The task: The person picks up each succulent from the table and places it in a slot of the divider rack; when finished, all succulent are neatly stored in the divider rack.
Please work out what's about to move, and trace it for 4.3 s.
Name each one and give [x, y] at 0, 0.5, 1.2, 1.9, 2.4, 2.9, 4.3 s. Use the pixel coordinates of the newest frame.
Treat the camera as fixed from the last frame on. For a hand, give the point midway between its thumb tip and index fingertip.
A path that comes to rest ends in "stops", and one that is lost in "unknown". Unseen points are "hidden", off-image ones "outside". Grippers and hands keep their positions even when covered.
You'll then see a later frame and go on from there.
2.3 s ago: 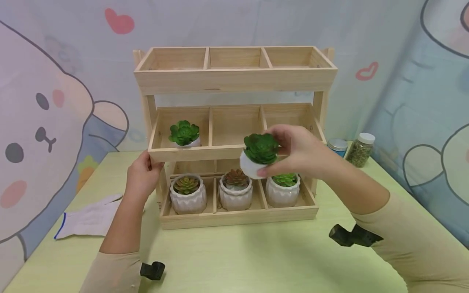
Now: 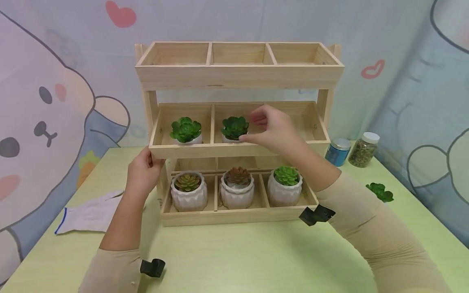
green succulent in small white pot: [380, 194] [380, 194] [380, 194] [380, 194] [379, 199] [379, 199] [329, 139]
right hand: [243, 130] [290, 143] [357, 164] [369, 184] [364, 195] [365, 195] [318, 140]

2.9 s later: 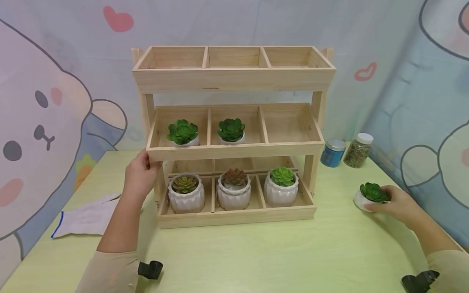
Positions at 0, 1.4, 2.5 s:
green succulent in small white pot: [371, 197] [317, 136] [290, 125]
right hand: [360, 195] [312, 141] [286, 128]

